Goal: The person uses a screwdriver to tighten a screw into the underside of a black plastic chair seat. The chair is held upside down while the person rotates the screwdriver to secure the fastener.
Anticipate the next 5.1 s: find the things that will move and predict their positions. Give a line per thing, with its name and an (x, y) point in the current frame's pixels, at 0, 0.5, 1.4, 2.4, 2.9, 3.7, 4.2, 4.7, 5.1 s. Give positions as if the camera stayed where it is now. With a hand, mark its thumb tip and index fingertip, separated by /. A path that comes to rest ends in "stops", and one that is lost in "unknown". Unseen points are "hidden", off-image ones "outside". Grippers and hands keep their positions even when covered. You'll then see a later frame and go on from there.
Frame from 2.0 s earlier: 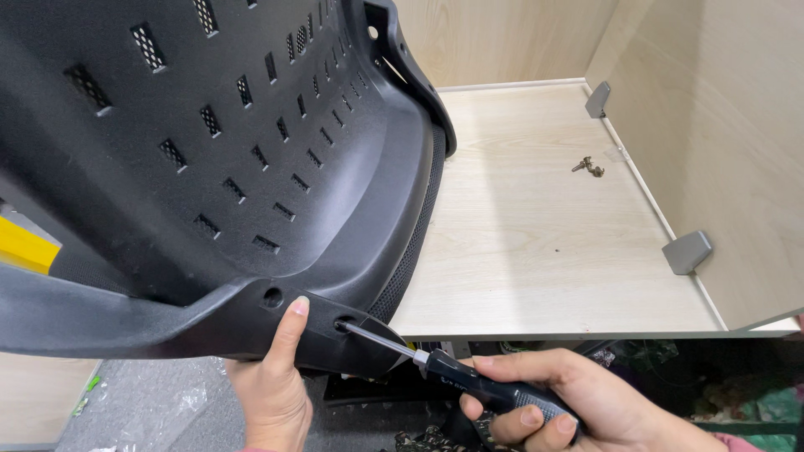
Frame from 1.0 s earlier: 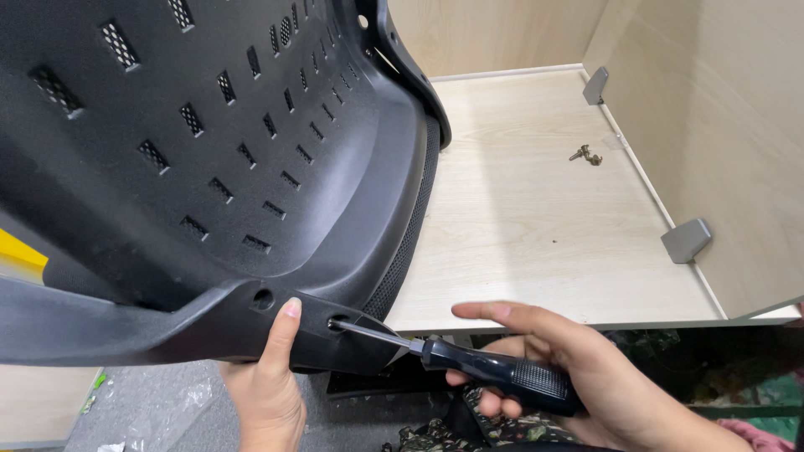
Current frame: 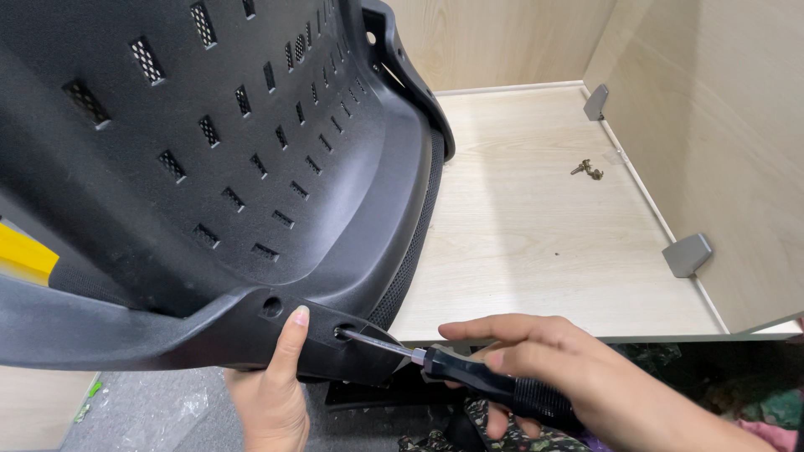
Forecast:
black-handled screwdriver: (467, 374) (470, 367) (471, 356) (468, 362) (461, 357) (459, 343) (462, 350) (456, 350) (483, 311)
left hand: (303, 317)/(275, 300) (301, 318)/(275, 302) (304, 317)/(277, 298) (304, 316)/(290, 305) (295, 310)/(290, 305) (303, 313)/(287, 304) (300, 313)/(293, 308) (297, 313)/(288, 307) (294, 317)/(302, 329)
right hand: (477, 371)/(437, 339) (511, 358)/(464, 360) (495, 320)/(457, 330) (514, 334)/(474, 359) (485, 356)/(447, 341) (482, 334)/(463, 312) (489, 345)/(452, 336) (479, 389)/(442, 323) (516, 327)/(494, 310)

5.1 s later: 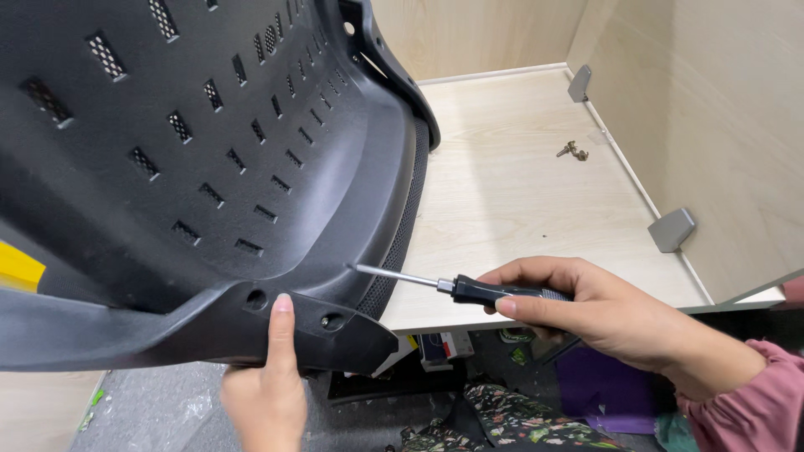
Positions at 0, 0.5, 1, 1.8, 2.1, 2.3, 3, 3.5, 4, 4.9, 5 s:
black-handled screwdriver: (471, 291) (451, 314) (465, 314) (486, 284) (484, 299) (473, 307) (469, 310) (468, 322) (465, 334) (448, 365) (447, 363)
left hand: (284, 308)/(293, 320) (320, 272)/(338, 294) (328, 277)/(341, 276) (234, 362)/(234, 387) (253, 332)/(249, 325) (248, 327)/(270, 311) (287, 317)/(269, 301) (284, 318)/(261, 295) (291, 321)/(266, 293) (292, 325)/(266, 309) (291, 325)/(268, 309)
right hand: (502, 305)/(482, 291) (476, 325)/(442, 311) (498, 324)/(470, 310) (505, 308)/(480, 277) (502, 294)/(462, 297) (486, 292)/(453, 310) (485, 313)/(450, 311) (479, 328)/(459, 333) (484, 331)/(453, 336) (471, 371)/(437, 355) (470, 370)/(434, 355)

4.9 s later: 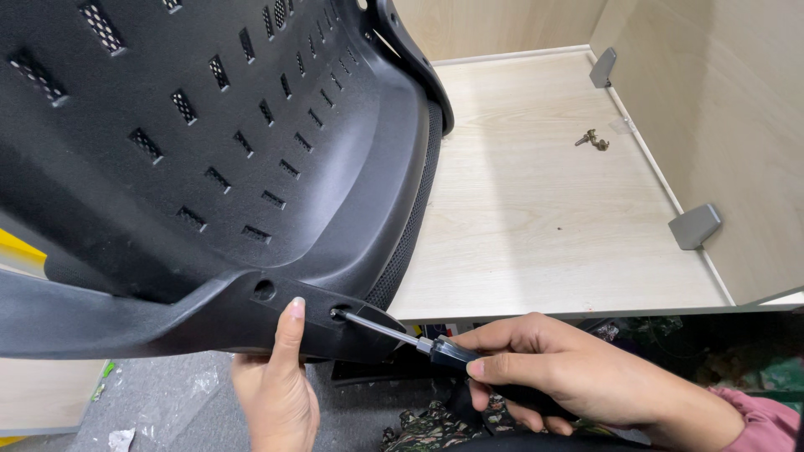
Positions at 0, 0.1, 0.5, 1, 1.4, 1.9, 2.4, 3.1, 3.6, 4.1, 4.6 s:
black-handled screwdriver: (455, 357) (454, 354) (454, 349) (466, 346) (453, 334) (464, 282) (457, 297) (464, 311) (458, 327) (456, 331) (455, 323)
right hand: (478, 365)/(443, 345) (477, 363)/(440, 346) (470, 365)/(444, 344) (485, 325)/(440, 324) (476, 340)/(442, 314) (512, 220)/(475, 231) (504, 302)/(471, 285) (512, 278)/(491, 326) (485, 324)/(450, 319) (483, 359)/(450, 298) (483, 324)/(449, 319)

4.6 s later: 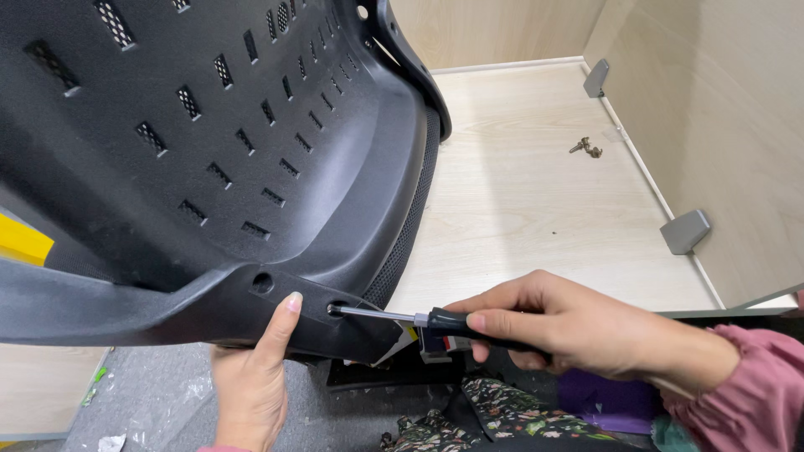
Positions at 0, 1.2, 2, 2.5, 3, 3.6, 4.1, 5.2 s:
black-handled screwdriver: (450, 323) (451, 306) (459, 309) (451, 306) (450, 311) (476, 285) (478, 278) (484, 284)
left hand: (293, 306)/(278, 287) (298, 306)/(275, 284) (296, 308)/(274, 285) (295, 306)/(262, 280) (291, 302)/(270, 282) stops
right hand: (477, 323)/(444, 319) (484, 315)/(454, 295) (503, 281)/(490, 324) (479, 319)/(446, 291) (478, 340)/(452, 275) (506, 278)/(488, 315) (507, 273)/(485, 302) (506, 281)/(490, 305)

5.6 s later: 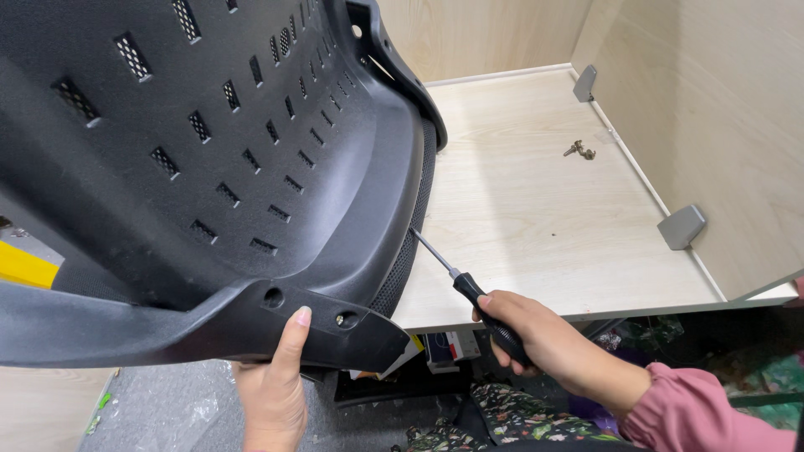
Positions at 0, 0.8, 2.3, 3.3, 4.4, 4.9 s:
black-handled screwdriver: (474, 293) (491, 295) (478, 297) (433, 361) (450, 325) (456, 348)
right hand: (486, 298)/(477, 325) (504, 313)/(500, 301) (490, 277)/(474, 314) (441, 366)/(445, 389) (474, 340)/(442, 333) (489, 356)/(456, 332)

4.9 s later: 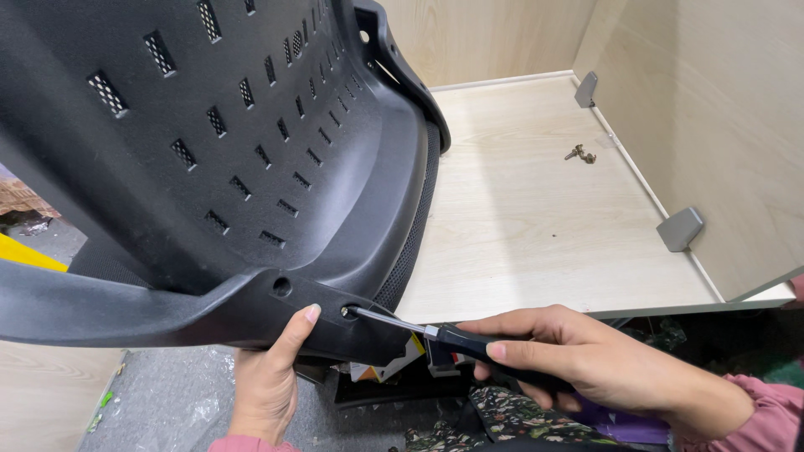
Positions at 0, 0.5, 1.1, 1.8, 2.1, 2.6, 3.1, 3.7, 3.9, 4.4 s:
black-handled screwdriver: (460, 342) (460, 337) (464, 321) (471, 320) (465, 318) (459, 313) (466, 311) (462, 296) (475, 303) (462, 321)
left hand: (312, 315)/(295, 291) (314, 316)/(296, 293) (314, 316)/(289, 287) (314, 316)/(287, 288) (316, 315)/(292, 287) (316, 318)/(290, 289) (320, 317)/(289, 285) (317, 308)/(286, 281) (310, 299)/(285, 283) (299, 290)/(281, 272)
right hand: (492, 348)/(460, 327) (489, 338)/(456, 326) (481, 300)/(478, 340) (503, 269)/(475, 303) (477, 307)/(455, 325) (483, 301)/(463, 281) (499, 303)/(472, 309) (486, 288)/(464, 260) (507, 262)/(485, 300) (503, 348)/(462, 307)

